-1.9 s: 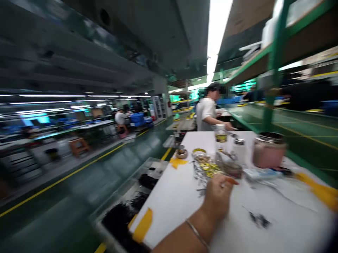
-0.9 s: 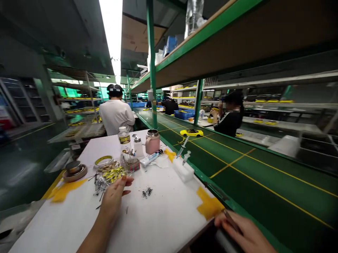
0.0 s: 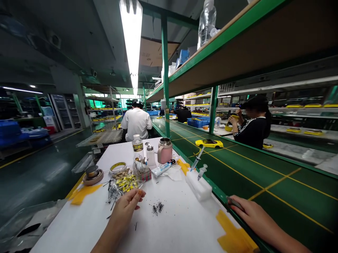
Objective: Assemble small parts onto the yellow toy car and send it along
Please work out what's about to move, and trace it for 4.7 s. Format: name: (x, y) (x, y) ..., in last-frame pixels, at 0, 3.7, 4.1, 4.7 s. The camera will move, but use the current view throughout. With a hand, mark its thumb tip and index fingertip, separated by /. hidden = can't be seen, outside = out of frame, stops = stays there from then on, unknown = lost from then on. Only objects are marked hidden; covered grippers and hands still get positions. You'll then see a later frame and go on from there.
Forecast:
yellow toy car: (209, 143) hidden outside outside
metal tweezers: (236, 204) hidden (143, 217) (121, 228)
left hand: (143, 189)/(145, 196) (129, 181)/(130, 186) (104, 233)/(108, 212) outside/(145, 240)

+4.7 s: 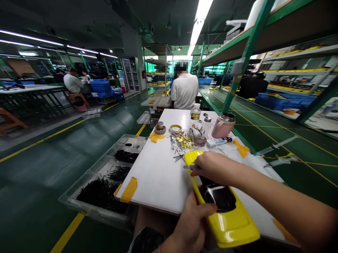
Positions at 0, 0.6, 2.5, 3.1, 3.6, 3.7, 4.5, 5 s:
yellow toy car: (218, 198) (202, 199) (207, 194) (207, 193) (205, 196) (207, 195) (204, 193) (204, 193)
glue syringe with purple needle: (280, 162) (280, 162) (300, 160) (280, 178) (288, 196) (290, 199) (255, 203) (234, 204)
metal tweezers: (191, 167) (200, 174) (306, 171) (292, 182) (301, 193) (302, 196) (257, 203) (253, 205)
left hand: (218, 210)/(213, 182) (185, 208)/(183, 196) (207, 180)/(214, 179) (217, 203)/(236, 196) (211, 202)/(226, 186) (212, 201)/(230, 189) (177, 153)/(175, 148) (177, 154)/(175, 147)
right hand: (194, 173)/(202, 173) (195, 175)/(202, 184) (280, 161)/(285, 158) (265, 181)/(265, 176) (293, 189)/(289, 204) (292, 193)/(290, 207) (241, 198)/(239, 209) (236, 196)/(236, 211)

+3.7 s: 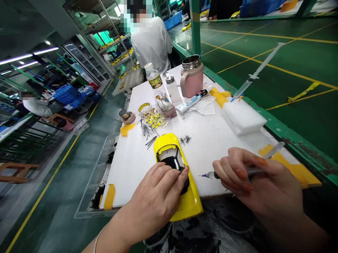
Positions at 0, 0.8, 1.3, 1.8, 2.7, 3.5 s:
glue syringe with purple needle: (246, 172) (194, 195) (169, 207) (199, 191) (191, 195) (209, 153)
metal tweezers: (267, 156) (201, 193) (196, 197) (229, 175) (206, 173) (229, 134)
left hand: (175, 187)/(189, 169) (137, 145)/(136, 138) (136, 145)/(136, 137) (136, 146)/(136, 138) (117, 152)/(115, 145) (211, 206)/(213, 195)
right hand: (254, 156)/(249, 179) (185, 188)/(182, 207) (181, 188)/(179, 209) (215, 169)/(213, 187) (186, 175)/(188, 195) (219, 130)/(220, 147)

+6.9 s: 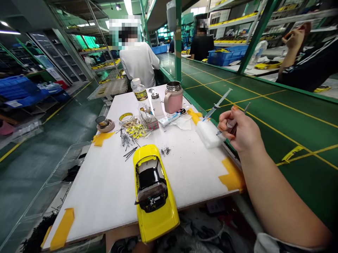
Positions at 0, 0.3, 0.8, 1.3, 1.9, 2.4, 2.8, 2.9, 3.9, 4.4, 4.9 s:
metal tweezers: (240, 117) (316, 142) outside hidden hidden hidden hidden hidden outside (183, 219) (174, 212)
right hand: (230, 106)/(221, 119) (285, 124)/(274, 129) outside (224, 213)/(217, 211) (229, 204)/(223, 201) (218, 230)/(210, 230) (225, 214)/(215, 209) (223, 209)/(214, 202) outside (167, 209)/(162, 213) (161, 202)/(160, 206)

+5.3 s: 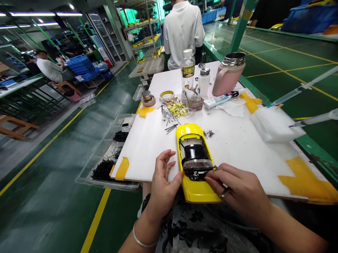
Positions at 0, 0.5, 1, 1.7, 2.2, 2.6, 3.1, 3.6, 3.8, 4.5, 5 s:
metal tweezers: (224, 190) (223, 190) (239, 188) (240, 189) (300, 164) (258, 123) (237, 128) (233, 131) (233, 131) (233, 132) (230, 132)
left hand: (181, 170)/(170, 153) (188, 171)/(178, 149) (187, 173)/(181, 148) (187, 172)/(180, 149) (190, 166)/(178, 146) (186, 169)/(176, 152) (178, 168)/(177, 160) (178, 171)/(179, 162) (178, 172)/(180, 163) (178, 173)/(181, 165) (179, 171)/(182, 166)
right hand: (210, 177)/(207, 179) (210, 176)/(206, 179) (220, 174)/(215, 172) (225, 176)/(216, 174) (275, 153)/(261, 161) (234, 129)/(235, 130) (219, 131)/(220, 133) (216, 134)/(214, 134) stops

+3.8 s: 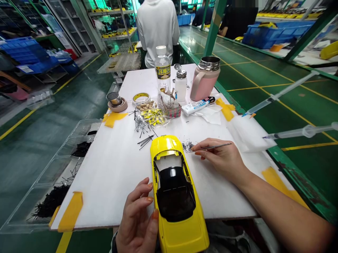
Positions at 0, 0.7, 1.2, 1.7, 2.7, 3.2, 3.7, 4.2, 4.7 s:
metal tweezers: (213, 147) (213, 148) (210, 148) (209, 148) (243, 238) (241, 240) (239, 241) (244, 234) (243, 233)
left hand: (151, 212)/(151, 202) (152, 212)/(154, 204) (153, 210)/(155, 206) (153, 211)/(155, 206) (156, 210)/(156, 203) (156, 210)/(156, 203) (156, 210)/(157, 204) stops
right hand: (196, 151)/(193, 150) (196, 150)/(193, 150) (194, 150)/(191, 150) (194, 151)/(191, 151) (218, 208)/(204, 202) (216, 212)/(201, 208) (216, 214)/(202, 210) (221, 209)/(207, 203) (221, 209)/(207, 203)

